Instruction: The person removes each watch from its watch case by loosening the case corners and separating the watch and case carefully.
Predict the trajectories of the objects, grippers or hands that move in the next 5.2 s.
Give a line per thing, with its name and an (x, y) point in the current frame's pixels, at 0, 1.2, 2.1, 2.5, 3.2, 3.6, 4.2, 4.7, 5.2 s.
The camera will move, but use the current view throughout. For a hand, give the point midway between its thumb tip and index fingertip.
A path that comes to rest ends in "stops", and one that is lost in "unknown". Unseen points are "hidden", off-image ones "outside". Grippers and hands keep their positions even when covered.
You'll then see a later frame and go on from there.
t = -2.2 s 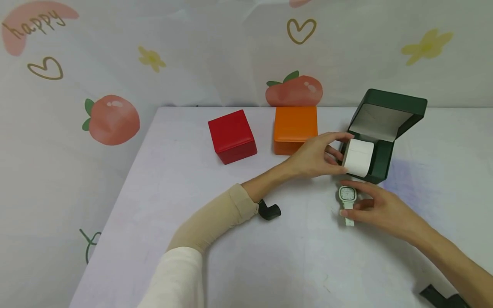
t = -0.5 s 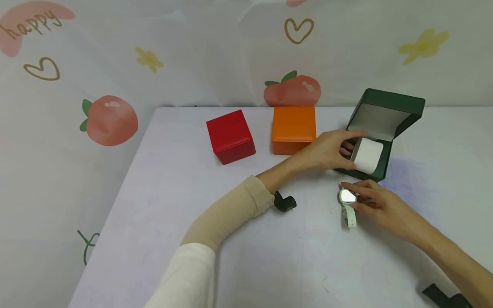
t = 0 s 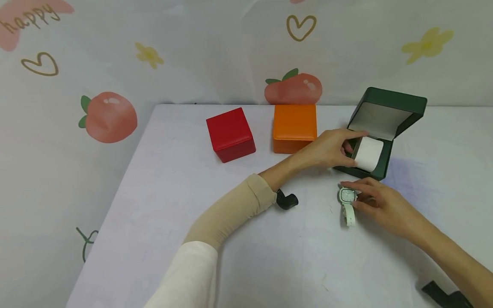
white watch cushion: (368, 154) (366, 155) (364, 155) (364, 156) (355, 162) stops
left hand: (362, 149) (358, 149) (358, 149) (359, 150) (350, 158) (331, 158) (308, 150) (292, 147) (279, 145)
right hand: (348, 196) (349, 198) (350, 197) (352, 197) (367, 186) (366, 174) (349, 160) (338, 149) (328, 141)

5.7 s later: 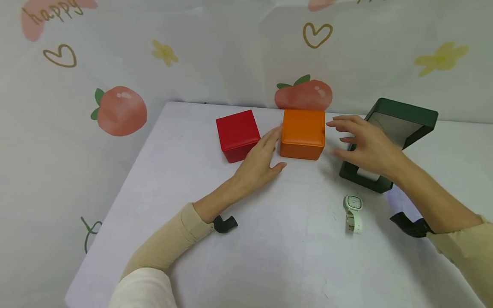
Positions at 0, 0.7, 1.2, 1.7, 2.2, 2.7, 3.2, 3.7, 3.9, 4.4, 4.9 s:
right hand: (328, 139) (318, 134) (314, 133) (317, 134) (316, 136) (317, 137) (317, 136) (318, 135) (318, 132) (319, 130) (319, 124)

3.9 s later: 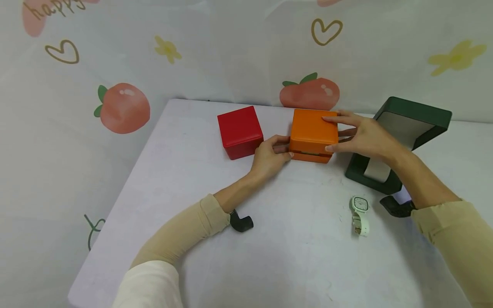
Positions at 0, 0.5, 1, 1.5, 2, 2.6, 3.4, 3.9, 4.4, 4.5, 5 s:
orange watch box: (313, 135) (314, 135) (313, 135) (313, 135) (313, 135) (313, 134) (312, 133) (314, 132) (315, 127) stops
right hand: (325, 131) (326, 129) (326, 123) (329, 116) (326, 119) (326, 119) (324, 117) (328, 116) (334, 95) (334, 92) (336, 83)

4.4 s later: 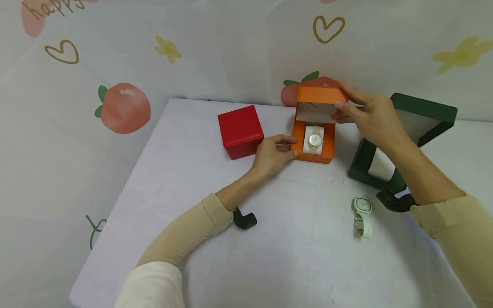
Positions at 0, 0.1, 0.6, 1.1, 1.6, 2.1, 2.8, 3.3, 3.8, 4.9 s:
left hand: (295, 147) (295, 147) (295, 147) (295, 147) (295, 147) (295, 146) (303, 137) (307, 136) stops
right hand: (337, 93) (337, 90) (339, 81) (343, 84) (344, 91) (344, 102) (343, 122) (335, 134) (327, 140) (320, 139)

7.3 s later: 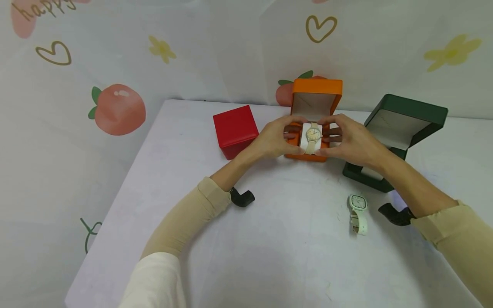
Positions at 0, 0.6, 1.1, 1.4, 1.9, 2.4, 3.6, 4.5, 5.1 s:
beige round watch: (313, 135) (317, 136) (317, 140) (317, 145) (316, 163) (310, 177) (315, 184) (318, 184) (319, 190)
white watch cushion: (310, 139) (313, 139) (314, 143) (313, 146) (312, 164) (307, 177) (309, 183) (310, 182) (310, 186)
left hand: (305, 136) (307, 136) (307, 140) (307, 144) (305, 161) (300, 176) (302, 183) (303, 181) (303, 186)
right hand: (318, 138) (322, 137) (322, 143) (322, 147) (318, 164) (313, 178) (304, 181) (309, 181) (311, 187)

